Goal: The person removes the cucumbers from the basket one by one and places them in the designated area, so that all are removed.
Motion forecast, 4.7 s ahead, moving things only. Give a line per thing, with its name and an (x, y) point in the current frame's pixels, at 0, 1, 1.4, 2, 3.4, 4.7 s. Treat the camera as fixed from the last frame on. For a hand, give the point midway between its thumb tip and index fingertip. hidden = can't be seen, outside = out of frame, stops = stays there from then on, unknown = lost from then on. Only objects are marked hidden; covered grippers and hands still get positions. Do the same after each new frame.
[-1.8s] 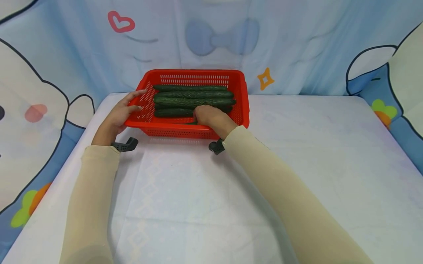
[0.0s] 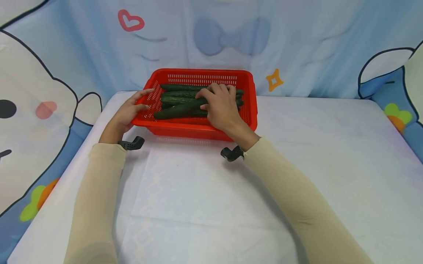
dark green cucumber: (197, 106) (215, 102) (240, 86) (294, 73) (282, 101) (280, 103)
right hand: (213, 101) (234, 99) (261, 83) (311, 72) (296, 99) (300, 100)

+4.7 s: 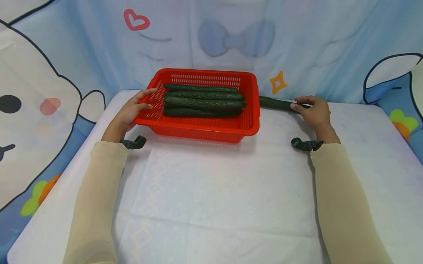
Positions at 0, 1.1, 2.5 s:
right hand: (304, 103) (271, 92) (239, 106)

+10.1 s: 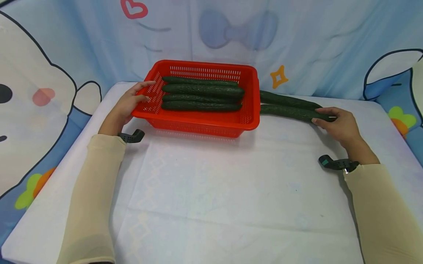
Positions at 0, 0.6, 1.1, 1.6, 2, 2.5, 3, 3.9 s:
right hand: (324, 115) (322, 114) (323, 112) (326, 110) (321, 101) (282, 101) (251, 95) (244, 95)

